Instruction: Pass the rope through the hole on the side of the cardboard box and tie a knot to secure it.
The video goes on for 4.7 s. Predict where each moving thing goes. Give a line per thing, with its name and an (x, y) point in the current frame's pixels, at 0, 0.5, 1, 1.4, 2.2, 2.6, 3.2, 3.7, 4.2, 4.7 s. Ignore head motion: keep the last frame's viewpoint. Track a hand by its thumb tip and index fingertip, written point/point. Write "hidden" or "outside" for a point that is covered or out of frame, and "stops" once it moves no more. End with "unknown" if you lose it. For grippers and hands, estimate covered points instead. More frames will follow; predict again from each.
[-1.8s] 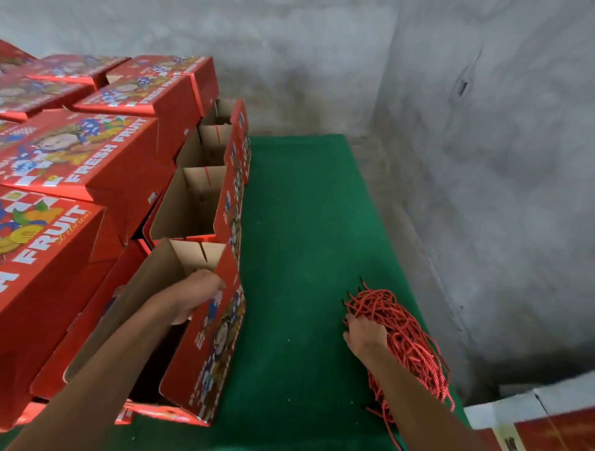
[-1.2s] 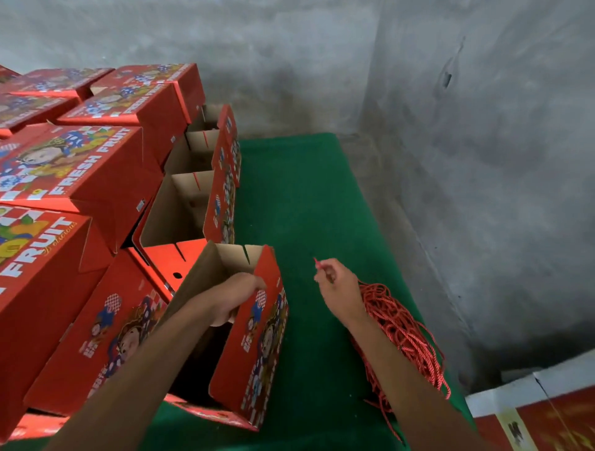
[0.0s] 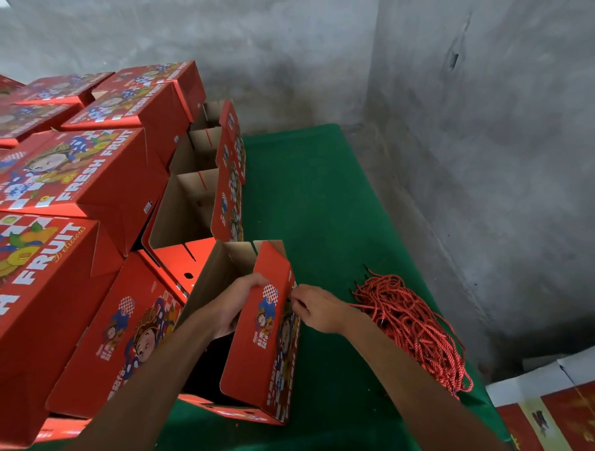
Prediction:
red braided rope: (353, 306) (359, 311) (300, 289) (320, 229) (334, 267) (329, 352) (301, 345) (294, 344) (298, 347) (297, 358)
left hand: (271, 279)/(274, 296) (271, 263)/(290, 291) (280, 297)/(283, 302) (305, 218)/(317, 232) (323, 241)/(327, 238) (326, 285)/(311, 256) (266, 285)/(279, 305) (250, 280)/(265, 301) (264, 282)/(280, 311) (278, 350)/(273, 348)
right hand: (293, 300)/(299, 310) (293, 300)/(295, 313) (297, 285)/(310, 303) (335, 178)/(327, 190) (347, 223)/(352, 245) (334, 279)/(327, 283) (292, 343)/(288, 348) (283, 343)/(280, 345) (285, 351)/(282, 354) (285, 357)/(280, 358)

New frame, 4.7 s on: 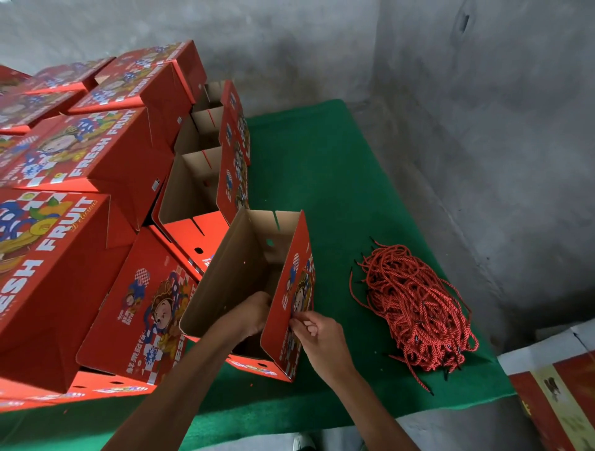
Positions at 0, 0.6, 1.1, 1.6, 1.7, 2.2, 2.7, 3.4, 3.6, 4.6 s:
red cardboard fruit box: (256, 293) (255, 292) (299, 285) (277, 306) (277, 312) (250, 298) (255, 305) (247, 310) stops
red braided rope: hidden hidden hidden hidden hidden hidden hidden (377, 330) (376, 330) (358, 300)
left hand: (286, 313)/(281, 313) (244, 255)/(262, 250) (267, 280)/(272, 274) (332, 293)/(334, 272) (331, 286)/(328, 275) (314, 269)/(304, 258) (296, 262)/(290, 260) (255, 263)/(247, 270) (259, 265)/(271, 278) (261, 259)/(272, 274)
right hand: (292, 319)/(288, 320) (285, 260)/(298, 270) (312, 227)/(313, 215) (273, 238)/(257, 248) (280, 222)/(267, 229) (360, 278)/(355, 285) (335, 311)/(343, 304) (334, 329)/(331, 327) (324, 329)/(326, 325) (283, 268)/(281, 275)

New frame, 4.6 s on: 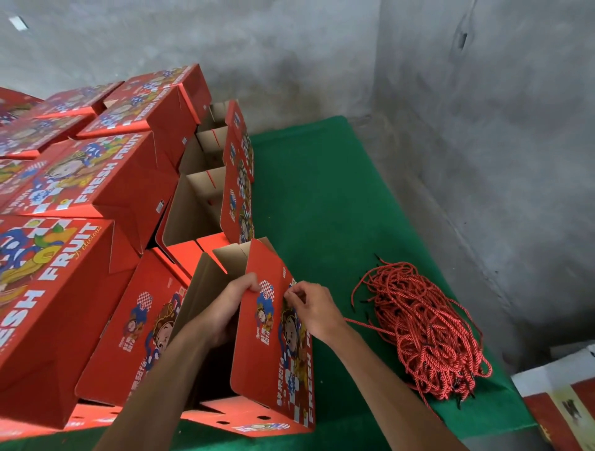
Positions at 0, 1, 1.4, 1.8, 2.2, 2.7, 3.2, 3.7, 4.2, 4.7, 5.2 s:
red cardboard fruit box: (249, 339) (302, 311) (286, 312) (230, 322) (229, 331) (239, 325) (240, 324) (240, 324) (240, 324) (240, 324) (241, 330)
red braided rope: (364, 325) (327, 277) (310, 256) (294, 242) (327, 208) (322, 201) (340, 199) (337, 204) (341, 253) (327, 310) (307, 323)
left hand: (264, 284)/(276, 298) (293, 243)/(305, 245) (297, 240)/(313, 242) (283, 252)/(286, 267) (285, 276)/(271, 282) (287, 267)/(281, 265) (352, 235)/(353, 232) (363, 250)/(345, 234) (323, 224)/(328, 217) (313, 264)/(286, 230) (267, 281)/(279, 301)
right hand: (286, 291)/(285, 298) (319, 232)/(325, 259) (310, 232)/(302, 251) (299, 211)/(299, 216) (335, 173)/(335, 176) (335, 175)/(329, 170) (346, 183)/(338, 173) (351, 180)/(349, 172) (348, 204)/(351, 201) (325, 267)/(323, 278) (298, 324)/(294, 328)

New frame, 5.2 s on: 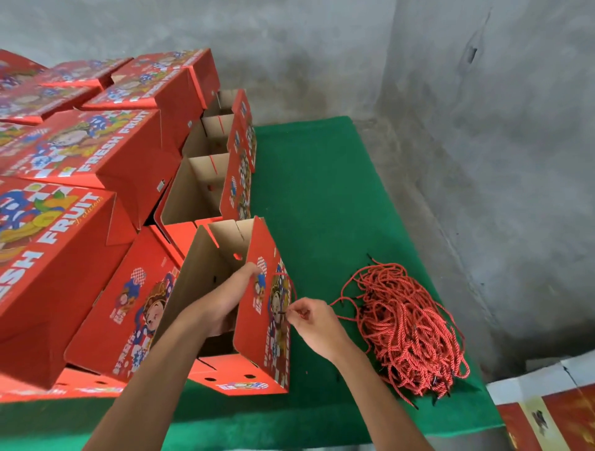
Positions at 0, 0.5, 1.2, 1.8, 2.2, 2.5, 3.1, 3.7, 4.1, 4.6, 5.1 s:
red cardboard fruit box: (234, 309) (223, 308) (229, 307) (228, 306) (227, 304) (238, 302) (282, 272) (287, 236) (315, 213) (342, 162) (339, 154)
red braided rope: (297, 312) (280, 315) (289, 294) (286, 293) hidden hidden hidden hidden hidden hidden hidden
left hand: (262, 266)/(272, 288) (237, 251)/(254, 280) (271, 315)/(264, 328) (266, 310)/(260, 318) (210, 273)/(205, 247) (209, 266)/(225, 255) (283, 321)/(279, 258) (283, 249)/(268, 248) (309, 227)/(294, 224) (341, 162)/(328, 159) (323, 163)/(313, 136)
right hand: (288, 311)/(285, 315) (265, 317)/(264, 325) (274, 324)/(272, 334) (278, 320)/(276, 331) (251, 274)/(265, 264) (269, 268)/(275, 248) (320, 244)/(309, 236) (274, 307)/(278, 279) (302, 296)/(305, 264) (336, 209)/(337, 184) (337, 218)/(334, 206)

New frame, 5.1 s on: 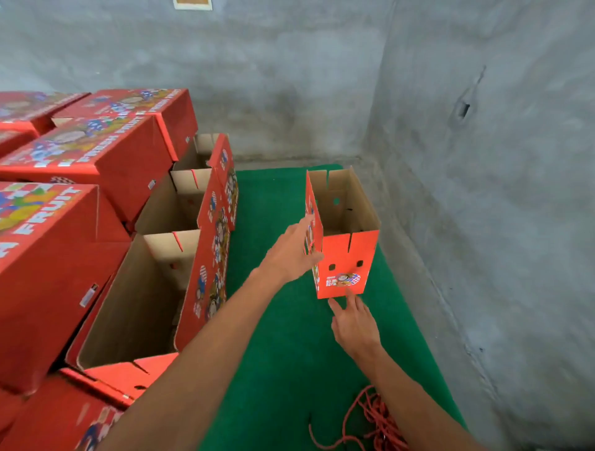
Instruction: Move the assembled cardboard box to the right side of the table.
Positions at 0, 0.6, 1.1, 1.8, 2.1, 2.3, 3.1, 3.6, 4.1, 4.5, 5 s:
red cardboard fruit box: (153, 307) (149, 332) outside outside outside outside outside outside stops
left hand: (324, 256)/(311, 217) (197, 335)/(167, 293) outside (224, 432)/(239, 434) (214, 448)/(234, 436) (213, 446)/(232, 440) (247, 422)/(257, 428) (240, 408)/(253, 403) outside outside outside/(293, 449)
right hand: (337, 316)/(333, 296) outside (276, 443)/(273, 446) (270, 423)/(263, 429) (268, 414)/(259, 427) (269, 411)/(259, 422) (271, 422)/(259, 435) (298, 405)/(284, 424) (308, 387)/(306, 385) outside outside

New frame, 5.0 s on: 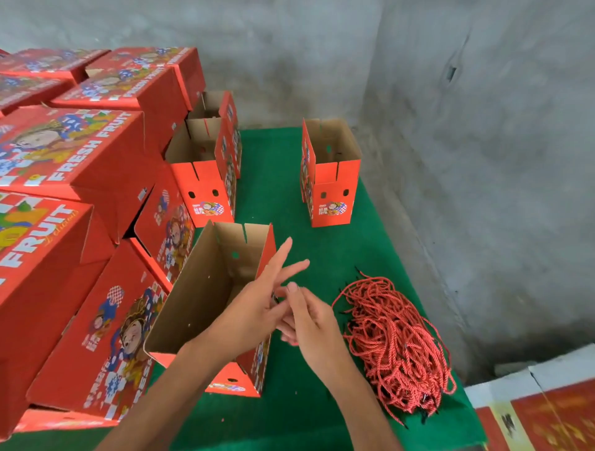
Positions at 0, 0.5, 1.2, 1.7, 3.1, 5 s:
red cardboard fruit box: (218, 307) (221, 305) (225, 305) (220, 308) (259, 311) hidden
red braided rope: hidden hidden (325, 345) (325, 345) hidden (342, 342)
left hand: (290, 293)/(292, 238) (260, 301)/(250, 294) (241, 296)/(250, 307) (266, 327)/(259, 322) (226, 316)/(222, 300) unknown
right hand: (289, 288)/(277, 313) (283, 320)/(278, 335) (266, 331)/(262, 343) (259, 332)/(263, 328) (338, 308)/(334, 304) (280, 287)/(277, 295)

